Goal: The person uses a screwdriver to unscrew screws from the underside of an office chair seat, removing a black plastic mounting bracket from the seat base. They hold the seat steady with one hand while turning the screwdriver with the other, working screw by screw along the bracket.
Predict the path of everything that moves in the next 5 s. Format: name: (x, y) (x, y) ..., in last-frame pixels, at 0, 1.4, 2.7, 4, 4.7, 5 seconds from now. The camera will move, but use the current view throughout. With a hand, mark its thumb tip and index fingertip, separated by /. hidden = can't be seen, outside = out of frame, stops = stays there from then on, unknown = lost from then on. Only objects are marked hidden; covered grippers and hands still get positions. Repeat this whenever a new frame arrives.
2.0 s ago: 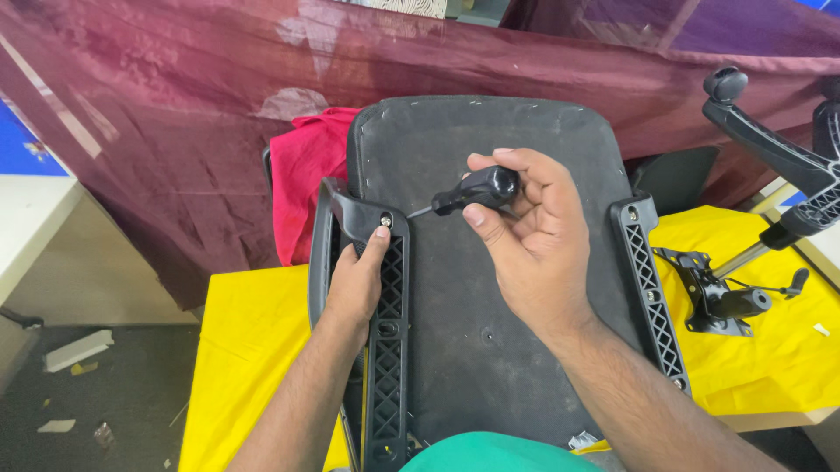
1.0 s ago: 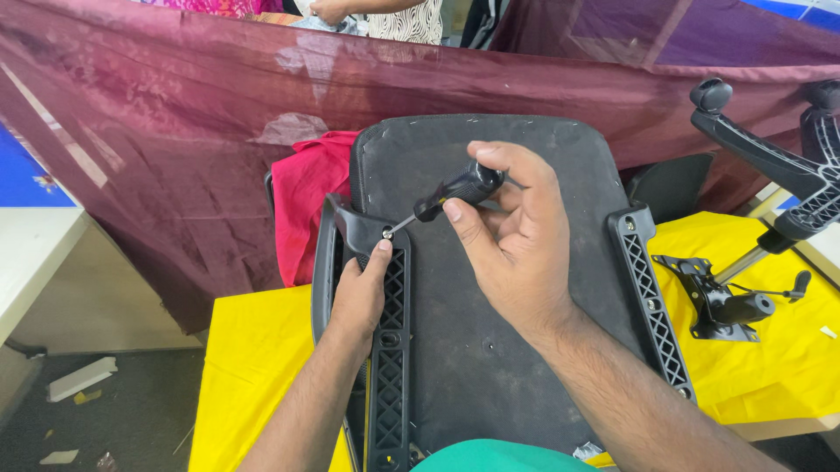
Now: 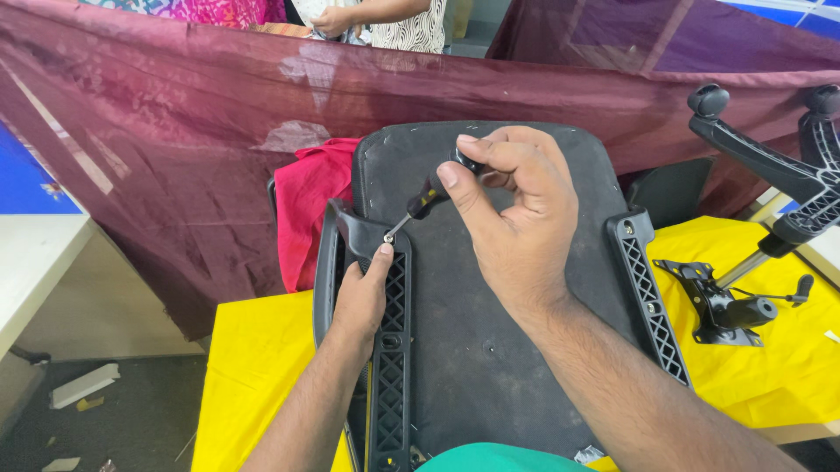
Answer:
right hand: (446, 168)/(460, 144) (460, 164)/(456, 125) (449, 159)/(467, 111) (442, 171)/(461, 133) stops

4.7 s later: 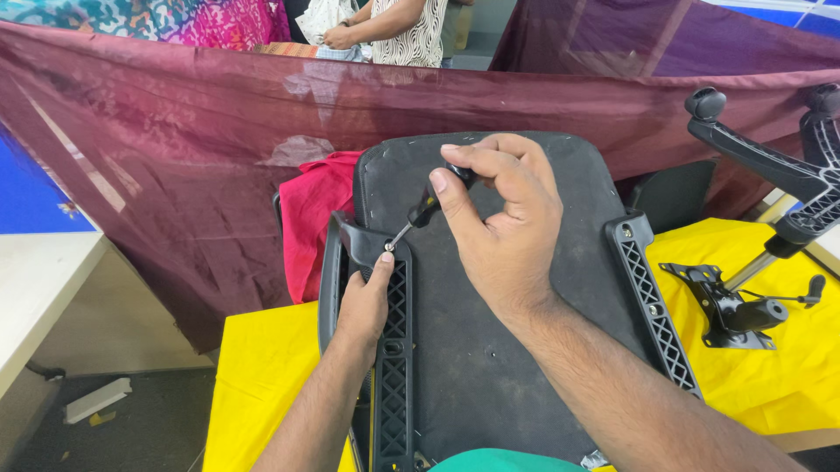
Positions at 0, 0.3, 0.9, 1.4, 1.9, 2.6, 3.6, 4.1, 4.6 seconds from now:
right hand: (438, 170)/(443, 143) (443, 192)/(445, 145) (444, 181)/(460, 144) (432, 186)/(450, 145) (438, 185)/(449, 140) (445, 169)/(453, 125) (431, 174)/(452, 142) (433, 181)/(453, 147) (429, 188)/(442, 142)

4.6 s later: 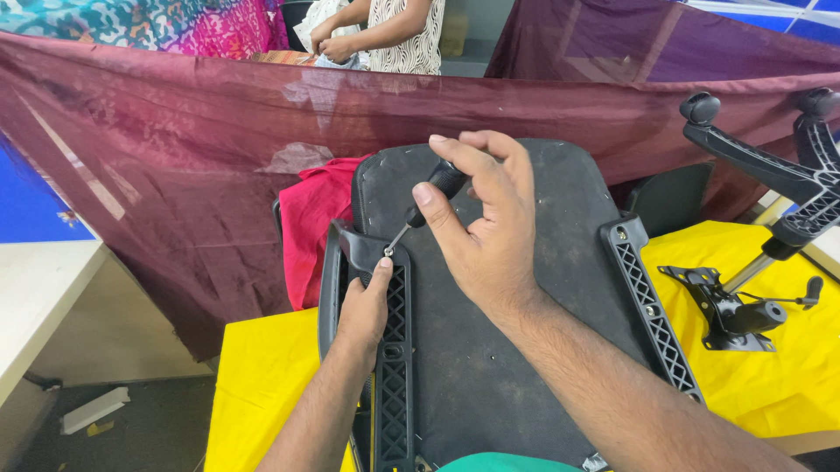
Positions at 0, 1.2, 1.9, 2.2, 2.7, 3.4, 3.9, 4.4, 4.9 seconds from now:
black-handled screwdriver: (427, 203) (478, 249) (474, 277) (471, 278) (468, 280) (465, 283) (462, 287) (445, 295) (426, 276)
black plastic armrest bracket: (390, 351) (380, 361) (373, 373) stops
black office chair seat: (495, 308) (490, 317) (480, 315) stops
silver screw: (388, 250) (360, 273) stops
left hand: (385, 261)/(380, 281) (374, 274)/(370, 294) (362, 293)/(373, 309) (362, 292)/(383, 310) (359, 288)/(378, 307) (355, 291)/(366, 297) stops
right hand: (426, 194)/(439, 148) (522, 241)/(530, 239) (514, 270)/(523, 265) (509, 271)/(518, 267) (506, 273)/(514, 270) (501, 278)/(511, 273) (495, 282)/(504, 275) (471, 303)/(476, 288) (429, 295)/(427, 296)

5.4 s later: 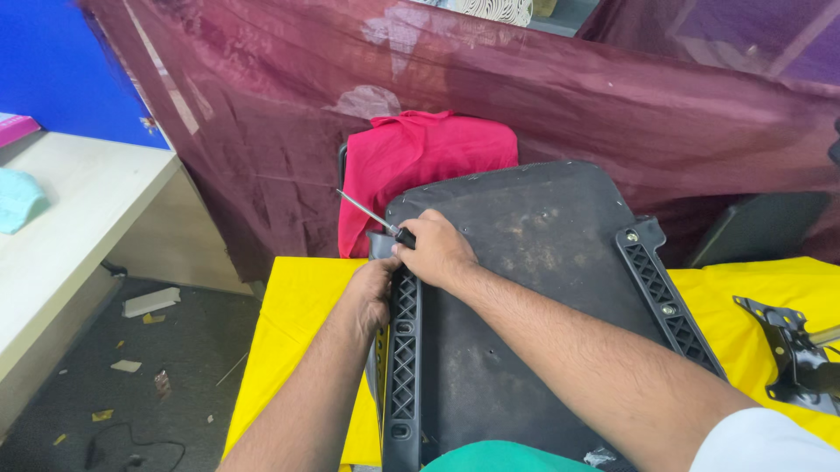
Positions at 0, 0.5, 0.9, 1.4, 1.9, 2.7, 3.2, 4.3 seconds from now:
black-handled screwdriver: (399, 233) (408, 231) (490, 255) (519, 286) (518, 296) (516, 296) (529, 290) (742, 377)
black plastic armrest bracket: (400, 334) (401, 336) (402, 343) (364, 357) (315, 365) stops
black office chair seat: (518, 311) (518, 311) (518, 311) (530, 315) (526, 314) (526, 314) (523, 312) (539, 308)
left hand: (401, 257)/(406, 263) (403, 253)/(412, 259) (412, 271)/(388, 274) (377, 311)/(344, 297) (262, 337)/(247, 331) (279, 382)/(243, 381) (488, 318)/(458, 273) (531, 328)/(497, 291)
right hand: (394, 249)/(399, 234) (401, 243)/(413, 242) (486, 268)/(490, 257) (531, 299)/(531, 284) (524, 305)/(526, 287) (523, 303)/(525, 286) (534, 296)/(534, 285) (717, 376)/(717, 379)

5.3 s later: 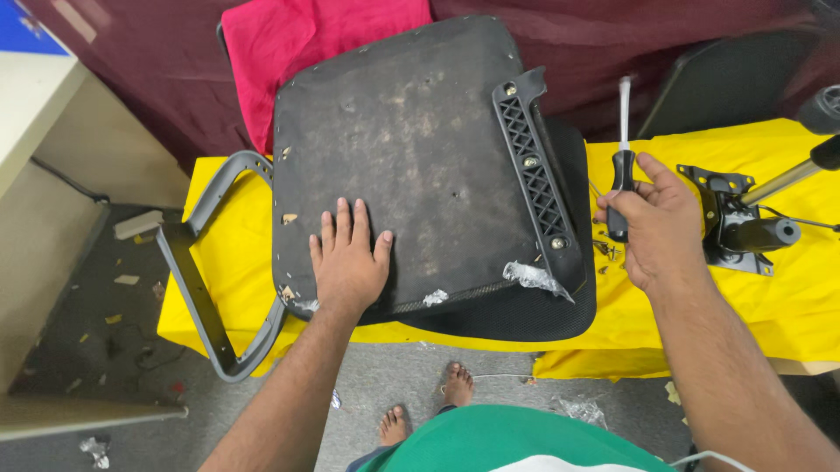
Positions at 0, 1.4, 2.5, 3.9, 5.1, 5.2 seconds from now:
black-handled screwdriver: (622, 168) (632, 216) (612, 186) (600, 188) (584, 174) (586, 174)
black office chair seat: (403, 168) (400, 186) stops
left hand: (387, 236)/(355, 203) (567, 325)/(541, 239) (563, 304)/(544, 230) (560, 304)/(544, 233) (550, 303)/(539, 233) (548, 302)/(537, 235)
right hand: (613, 194)/(634, 158) (631, 208)/(698, 169) (603, 162)/(636, 121) (584, 167)/(619, 120) (556, 183)/(588, 135) (555, 180)/(590, 137)

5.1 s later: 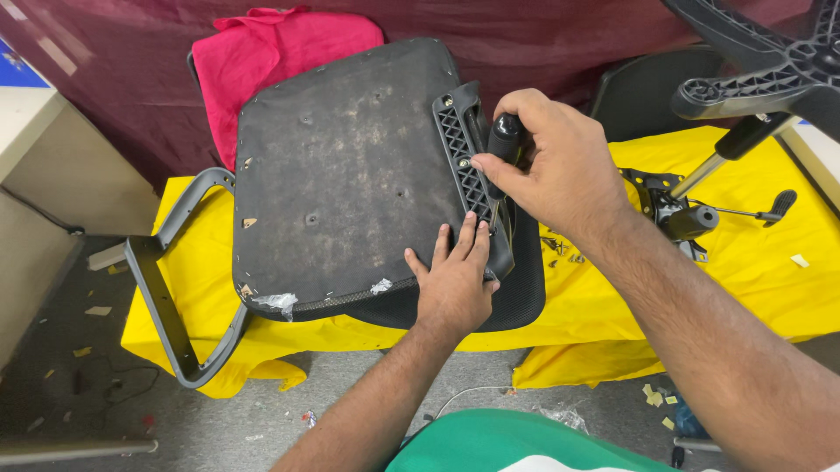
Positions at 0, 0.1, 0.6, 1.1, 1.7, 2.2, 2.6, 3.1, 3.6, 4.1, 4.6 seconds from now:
black-handled screwdriver: (501, 155) (503, 155) (493, 151) (513, 156) (532, 168) (545, 169) (536, 163) (519, 156) (515, 164) (515, 164) (522, 168)
left hand: (491, 289)/(482, 224) (489, 289)/(480, 226) (489, 290)/(482, 227) (491, 286)/(480, 226) (480, 260)/(469, 247) (457, 252)/(476, 271) (492, 232)/(454, 282) (494, 231)/(452, 288) (494, 232)/(454, 281) (492, 233)/(460, 272) (487, 237)/(458, 279)
right hand: (478, 163)/(503, 119) (478, 161)/(504, 121) (478, 168)/(473, 119) (481, 164)/(519, 124) (512, 160)/(539, 118) (545, 127)/(568, 117) (532, 133)/(558, 108) (506, 149)/(526, 91) (486, 125)/(529, 114) (499, 150)/(528, 121) (515, 155)/(532, 129)

